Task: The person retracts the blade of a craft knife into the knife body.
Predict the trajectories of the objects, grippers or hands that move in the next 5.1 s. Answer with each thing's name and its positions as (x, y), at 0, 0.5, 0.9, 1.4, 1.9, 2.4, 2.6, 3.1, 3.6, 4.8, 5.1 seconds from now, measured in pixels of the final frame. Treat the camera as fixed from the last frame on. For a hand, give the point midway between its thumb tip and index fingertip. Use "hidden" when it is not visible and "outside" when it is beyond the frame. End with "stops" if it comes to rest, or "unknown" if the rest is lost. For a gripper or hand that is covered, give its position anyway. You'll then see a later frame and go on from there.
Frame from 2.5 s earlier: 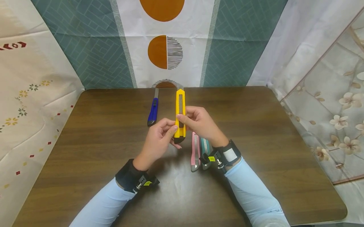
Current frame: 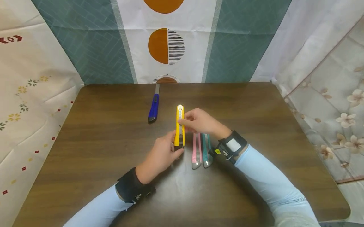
yellow craft knife: (180, 127) (186, 141) (186, 143) (186, 145) (190, 157) stops
blue craft knife: (154, 107) (154, 107) (154, 107) (154, 107) (157, 107) (159, 108) (173, 112) (188, 131) stops
left hand: (180, 142) (186, 160) (186, 163) (187, 163) unknown
right hand: (179, 126) (186, 140) (185, 142) (185, 142) (187, 122) (188, 118) (185, 114) (185, 112) (184, 116) stops

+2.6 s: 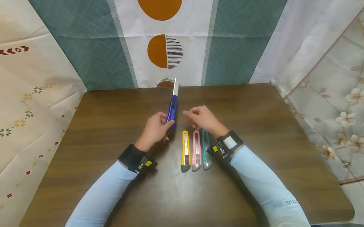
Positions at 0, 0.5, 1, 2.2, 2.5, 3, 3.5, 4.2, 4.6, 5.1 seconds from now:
blue craft knife: (171, 114) (185, 133) stops
left hand: (169, 121) (187, 142) stops

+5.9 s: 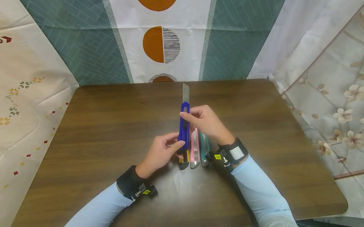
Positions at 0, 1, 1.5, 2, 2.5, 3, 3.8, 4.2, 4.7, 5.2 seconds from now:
blue craft knife: (184, 128) (183, 125) (182, 123) (181, 122) (180, 121) (180, 121) (177, 117) (176, 117) (176, 118) (172, 130)
left hand: (184, 140) (182, 139) (182, 139) (180, 137) (179, 136) (178, 137) (176, 133) (175, 133) (176, 135) (171, 149)
right hand: (180, 119) (178, 122) (178, 123) (177, 122) (176, 123) (176, 125) (175, 127) (174, 129) (174, 129) (169, 121)

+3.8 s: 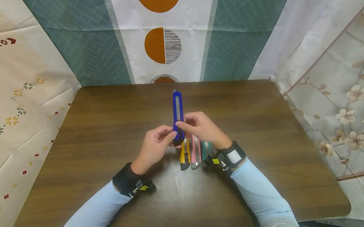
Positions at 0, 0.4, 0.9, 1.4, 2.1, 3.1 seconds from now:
blue craft knife: (178, 118) (177, 118) (177, 118) (173, 131) (172, 143) (173, 150)
left hand: (177, 134) (176, 133) (177, 136) (172, 149) (170, 164) (168, 170)
right hand: (176, 127) (176, 130) (175, 129) (171, 122) (172, 133) (172, 139)

